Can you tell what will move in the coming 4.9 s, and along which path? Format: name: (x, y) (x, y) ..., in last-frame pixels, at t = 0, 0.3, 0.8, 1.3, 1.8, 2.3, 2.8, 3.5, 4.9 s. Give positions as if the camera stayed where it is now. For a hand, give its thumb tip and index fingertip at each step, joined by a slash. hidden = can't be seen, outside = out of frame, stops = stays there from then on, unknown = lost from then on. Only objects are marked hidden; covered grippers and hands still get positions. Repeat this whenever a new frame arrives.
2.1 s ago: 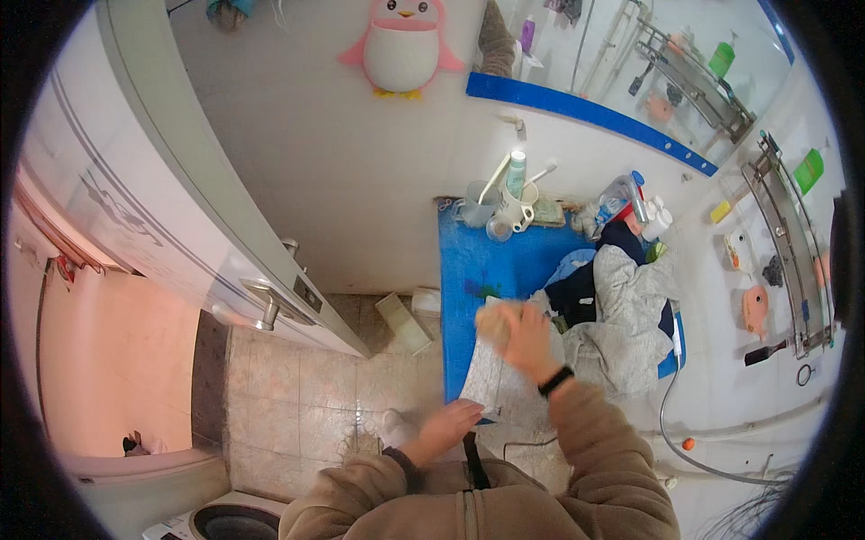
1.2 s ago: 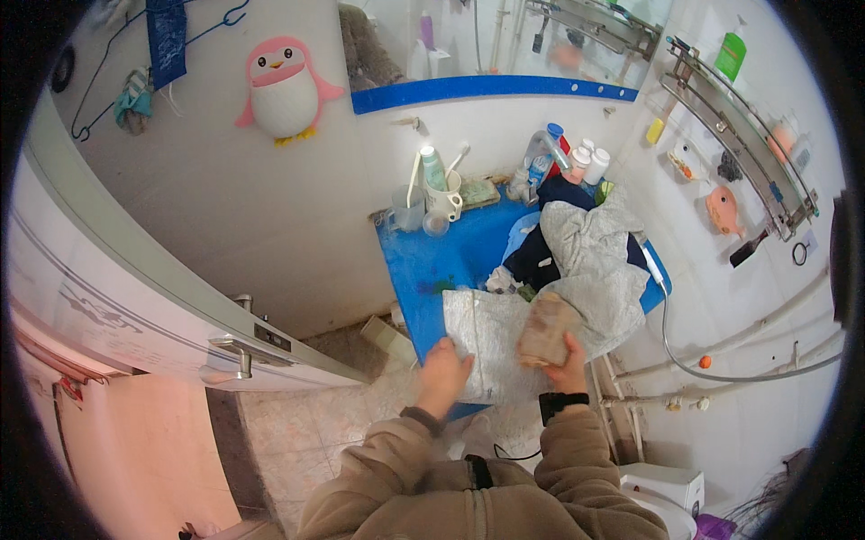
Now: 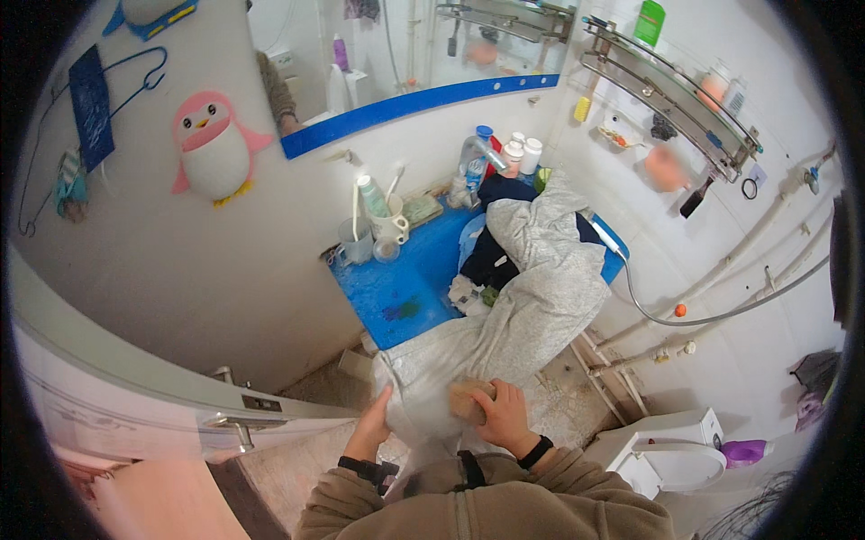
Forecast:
tan bar of laundry soap: (469, 401) (559, 329) (533, 331) (461, 338) (420, 375) (446, 377) (550, 313) (529, 359) (520, 318)
light grey pants: (527, 310) (511, 320) (498, 329) (510, 308) (516, 309) (522, 314) (510, 323) (510, 316) (524, 284)
left hand: (392, 391)/(392, 381) (366, 397)/(364, 388) (347, 405)/(348, 398) (358, 412)/(362, 405) (364, 407)/(371, 402) (370, 403)/(373, 399) (353, 417)/(342, 415) (322, 425)/(312, 419) (459, 390)/(459, 380)
right hand: (477, 414)/(477, 385) (552, 336)/(571, 312) (533, 344)/(548, 312) (464, 359)/(466, 324) (435, 389)/(414, 366) (453, 396)/(440, 366) (546, 323)/(552, 292) (527, 375)/(539, 348) (521, 323)/(518, 290)

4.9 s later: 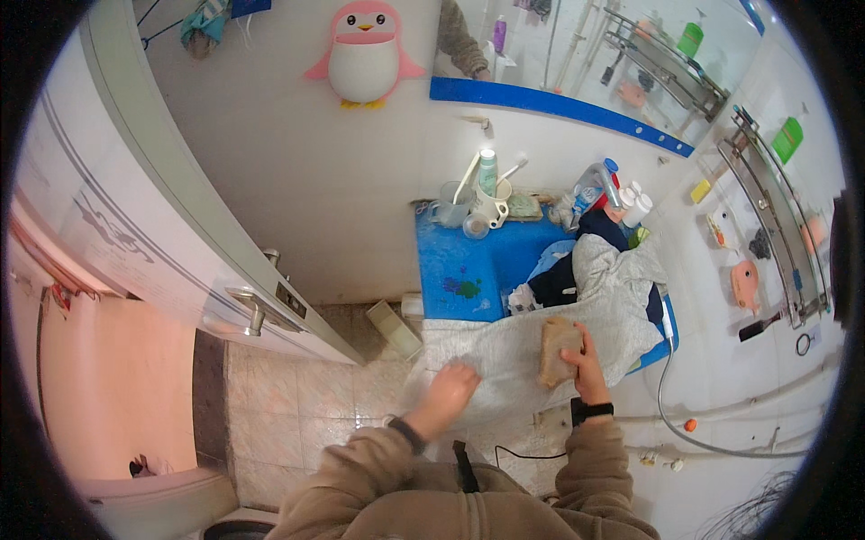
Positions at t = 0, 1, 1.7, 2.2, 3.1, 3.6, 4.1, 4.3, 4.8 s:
tan bar of laundry soap: (560, 351) (530, 333) (553, 329) (484, 386) (531, 372) (535, 274) stops
light grey pants: (581, 321) (584, 329) (567, 351) (578, 337) (602, 316) (608, 305) (608, 319) (606, 317) (594, 314)
left hand: (471, 386)/(477, 377) (452, 424)/(464, 412) (447, 428)/(462, 414) (448, 426)/(464, 416) (496, 399)/(487, 378) (525, 305)/(504, 292) (574, 372)/(573, 347) (552, 336)/(540, 340) (562, 359)/(560, 346)
right hand: (561, 355)/(572, 324) (526, 336)/(539, 309) (560, 341)/(562, 312) (485, 401)/(492, 367) (549, 361)/(543, 341) (576, 322)/(575, 301) (639, 323)/(638, 323) (632, 295)/(631, 308) (623, 318)/(623, 303)

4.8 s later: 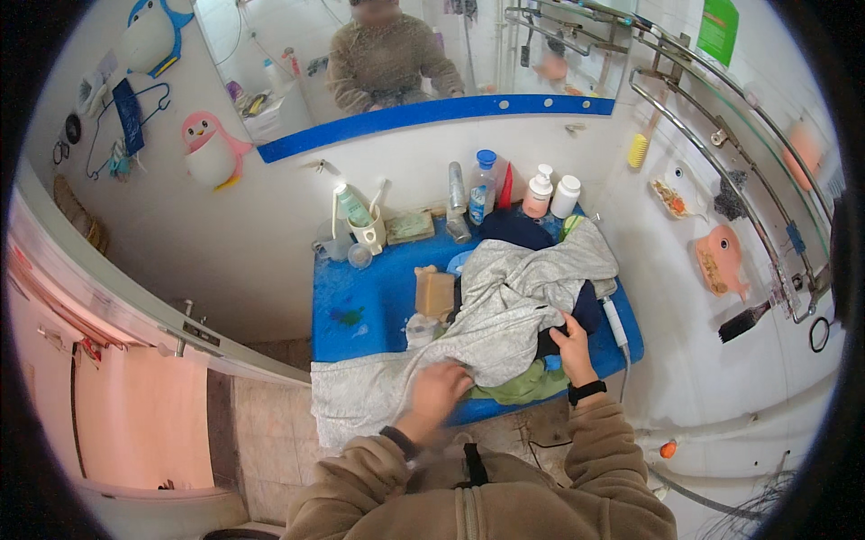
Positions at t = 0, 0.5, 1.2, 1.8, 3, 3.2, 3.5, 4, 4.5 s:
tan bar of laundry soap: (434, 293) (434, 293) (434, 293) (434, 293) (413, 311) (373, 391) (355, 387) (391, 385) (428, 372)
light grey pants: (489, 331) (483, 330) (481, 351) (472, 336) (420, 358) (434, 349) (437, 350) (432, 346) (446, 342)
left hand: (465, 381)/(460, 367) (424, 404)/(420, 395) (391, 406)/(386, 403) (370, 368)/(361, 362) (373, 444)/(365, 409) (370, 437)/(354, 399) (367, 440)/(350, 399) stops
right hand: (550, 329)/(555, 310) (593, 281)/(587, 274) (582, 323)/(582, 335) (589, 290)/(601, 299) (415, 312)/(432, 280) (359, 395)/(379, 356) (352, 398)/(343, 381) (386, 399)/(391, 358) (420, 384)/(427, 357)

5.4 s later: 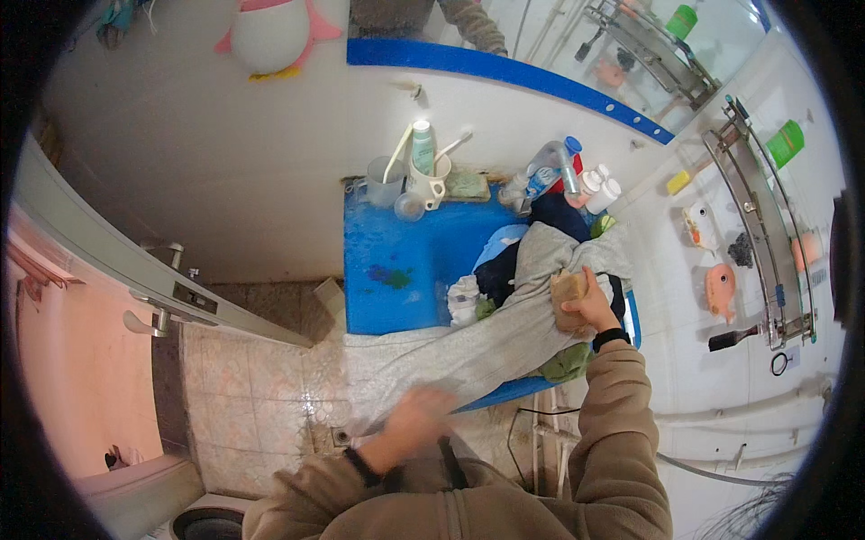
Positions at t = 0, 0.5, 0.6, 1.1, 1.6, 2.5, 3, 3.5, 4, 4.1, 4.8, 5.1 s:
tan bar of laundry soap: (569, 300) (517, 371) (473, 391) (541, 357) (548, 323) (496, 365) (580, 340) (570, 353) (571, 347) (570, 344) (579, 335) (588, 344)
light grey pants: (516, 331) (529, 318) (528, 327) (525, 327) (511, 334) (531, 319) (532, 309) (551, 286) (588, 306) (557, 309) (496, 330) (493, 336)
left hand: (447, 422)/(451, 390) (457, 429)/(465, 424) (453, 424)/(463, 417) (454, 420)/(467, 412) (458, 418)/(474, 410) (456, 419)/(465, 416) (463, 408)/(461, 402) (578, 278)/(571, 264) (553, 291)/(538, 262) (476, 334)/(454, 290) (434, 364)/(448, 339) (385, 383)/(376, 371)
right hand: (564, 309)/(583, 266) (519, 388)/(524, 346) (484, 403)/(480, 372) (536, 369)/(556, 335) (537, 338)/(556, 301) (500, 380)/(501, 348) (587, 340)/(592, 306) (592, 350)/(586, 321) (597, 347)/(588, 318) (598, 344)/(586, 318) (602, 333)/(590, 319) (607, 343)/(600, 323)

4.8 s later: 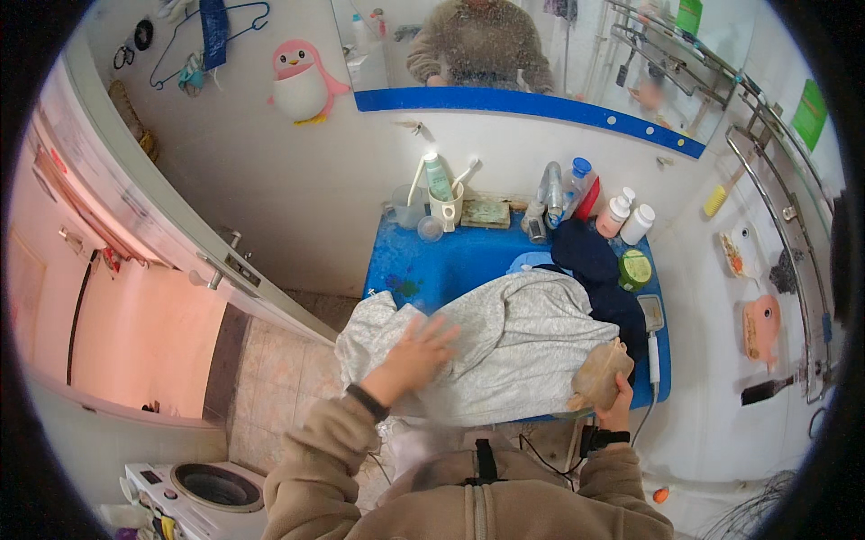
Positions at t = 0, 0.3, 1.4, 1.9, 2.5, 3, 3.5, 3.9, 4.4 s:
tan bar of laundry soap: (600, 374) (599, 382) (408, 358) (477, 349) (516, 323) (601, 292) (609, 339) (439, 375) (425, 384)
light grey pants: (493, 348) (480, 349) (470, 348) (439, 345) (459, 349) (451, 341) (463, 360) (461, 355) (459, 353)
left hand: (427, 368)/(444, 348) (371, 369)/(369, 359) (356, 374)/(357, 374) (371, 284)/(369, 272) (391, 367)/(394, 358) (374, 389)/(381, 381) (425, 419)/(438, 405) (398, 422)/(410, 410) (402, 424)/(412, 414)
right hand: (619, 372)/(611, 357) (613, 381)/(614, 360) (412, 373)/(413, 335) (476, 347)/(492, 318) (541, 318)/(527, 309) (627, 302)/(616, 278) (627, 338)/(633, 321) (438, 390)/(445, 356) (430, 402)/(429, 365)

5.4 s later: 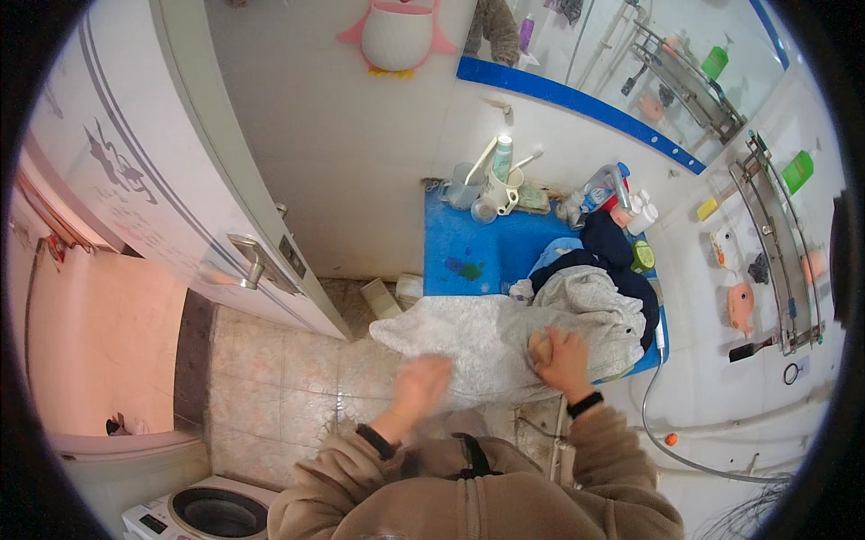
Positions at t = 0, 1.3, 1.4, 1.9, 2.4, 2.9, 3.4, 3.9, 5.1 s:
tan bar of laundry soap: (541, 348) (583, 314) (595, 295) (686, 305) (655, 332) (507, 385) (489, 393) (515, 370) (490, 357)
light grey pants: (516, 337) (522, 336) (525, 336) (560, 328) (534, 343) (534, 345) (533, 339) (538, 335) (542, 335)
left hand: (447, 375)/(449, 361) (434, 362)/(433, 351) (428, 345)/(424, 336) (524, 392)/(538, 376) (439, 402)/(422, 399) (432, 424)/(426, 418) (445, 415)/(426, 422) (430, 388)/(427, 388) (421, 347)/(420, 347)
right hand: (539, 361)/(548, 328) (611, 312)/(592, 299) (622, 299)/(603, 285) (695, 312)/(686, 291) (660, 333)/(668, 318) (514, 394)/(517, 369) (495, 404)/(510, 372) (517, 383)/(538, 346) (497, 368)/(505, 337)

